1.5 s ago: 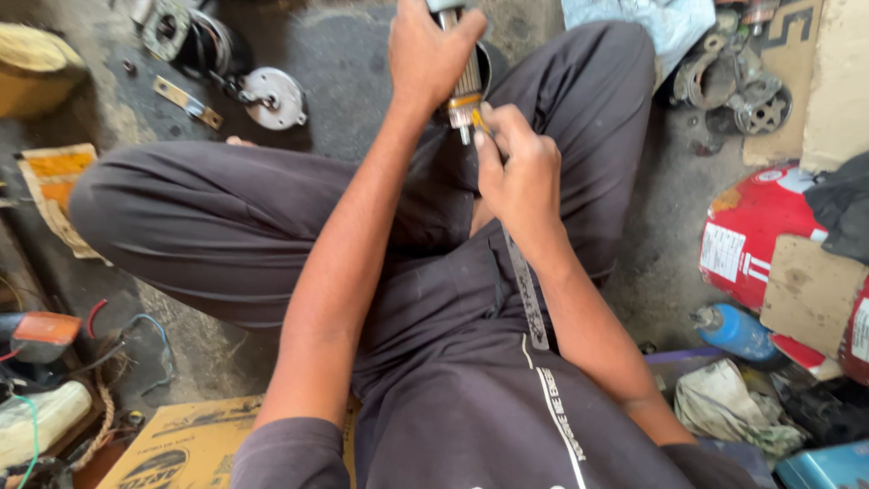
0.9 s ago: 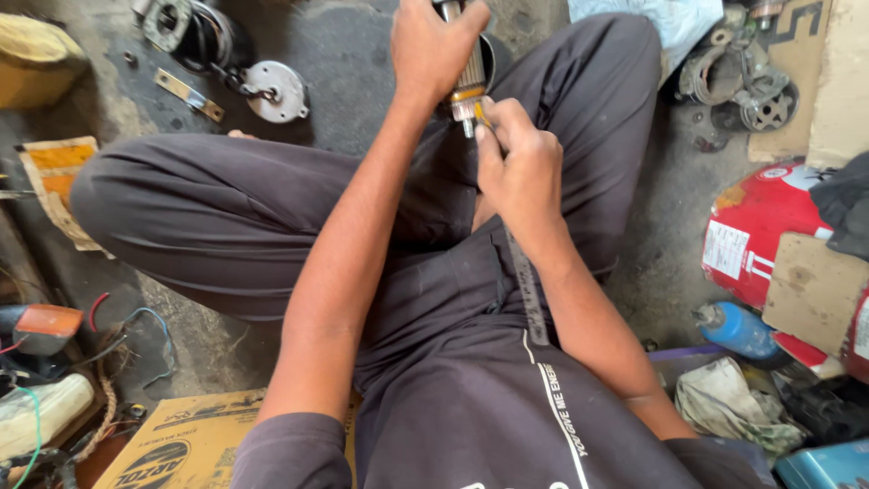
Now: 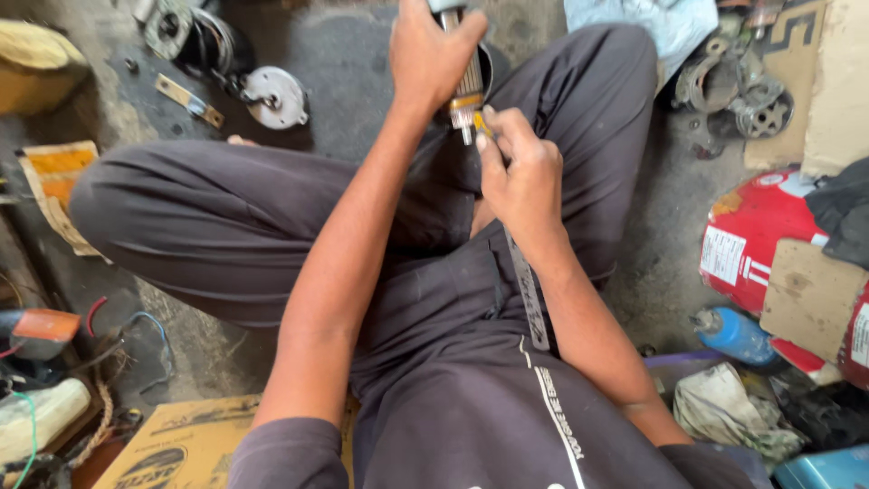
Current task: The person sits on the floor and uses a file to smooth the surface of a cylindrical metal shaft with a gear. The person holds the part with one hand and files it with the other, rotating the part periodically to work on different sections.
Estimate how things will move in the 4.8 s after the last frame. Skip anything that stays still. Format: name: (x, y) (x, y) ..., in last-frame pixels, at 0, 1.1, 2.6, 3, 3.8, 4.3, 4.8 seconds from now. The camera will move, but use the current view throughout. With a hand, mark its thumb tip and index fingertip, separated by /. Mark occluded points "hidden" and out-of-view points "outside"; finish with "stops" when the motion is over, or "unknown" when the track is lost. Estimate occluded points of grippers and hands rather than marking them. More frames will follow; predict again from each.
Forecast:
left hand: (474, 17)/(445, 10) (473, 23)/(461, 18) (476, 19)/(451, 28) stops
right hand: (483, 137)/(489, 119) (484, 143)/(491, 124) (471, 147)/(478, 140) (494, 150)/(508, 123) (486, 135)/(493, 120) stops

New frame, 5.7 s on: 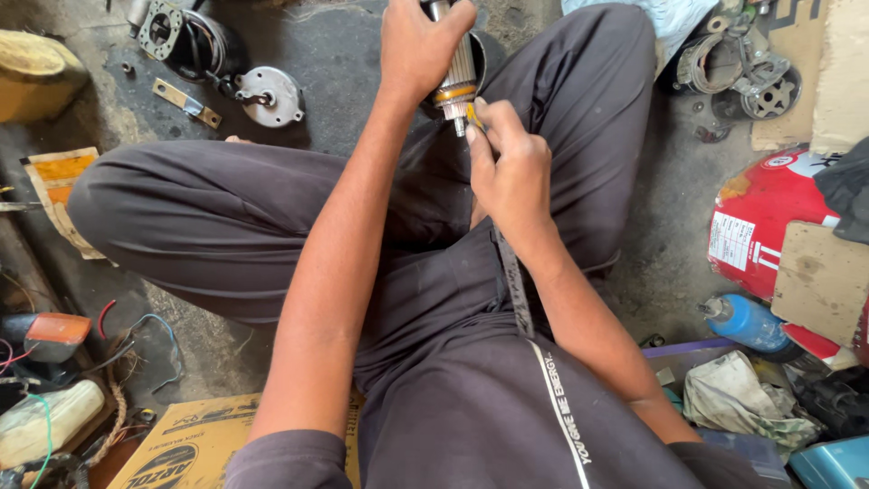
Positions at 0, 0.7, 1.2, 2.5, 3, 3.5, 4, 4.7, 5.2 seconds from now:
flat metal file blade with yellow tip: (504, 240) (512, 239) (514, 228) (517, 234) (519, 234) (514, 226) (517, 227) (512, 229) (516, 221)

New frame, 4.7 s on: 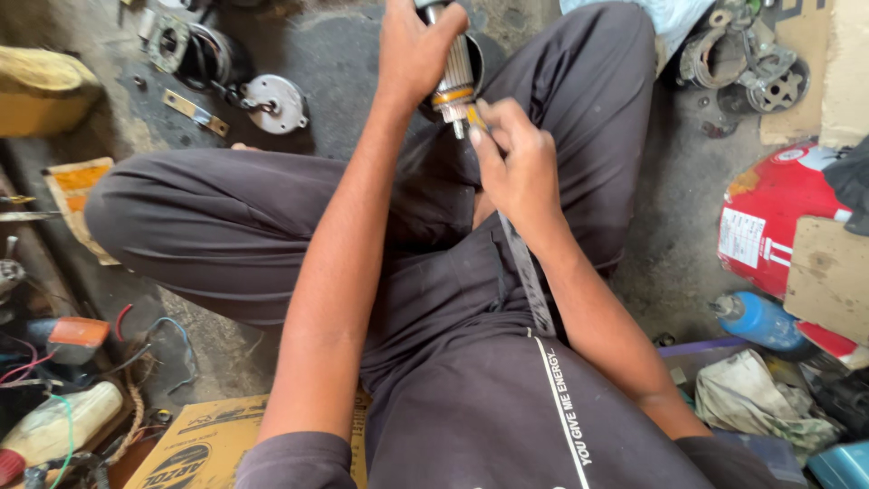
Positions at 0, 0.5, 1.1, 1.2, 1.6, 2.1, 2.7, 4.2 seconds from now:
left hand: (458, 14)/(437, 6) (460, 15)/(439, 17) (458, 11)/(439, 8) (459, 9)/(436, 1) (460, 14)/outside (460, 11)/outside (460, 13)/(434, 0) (475, 18)/(462, 26)

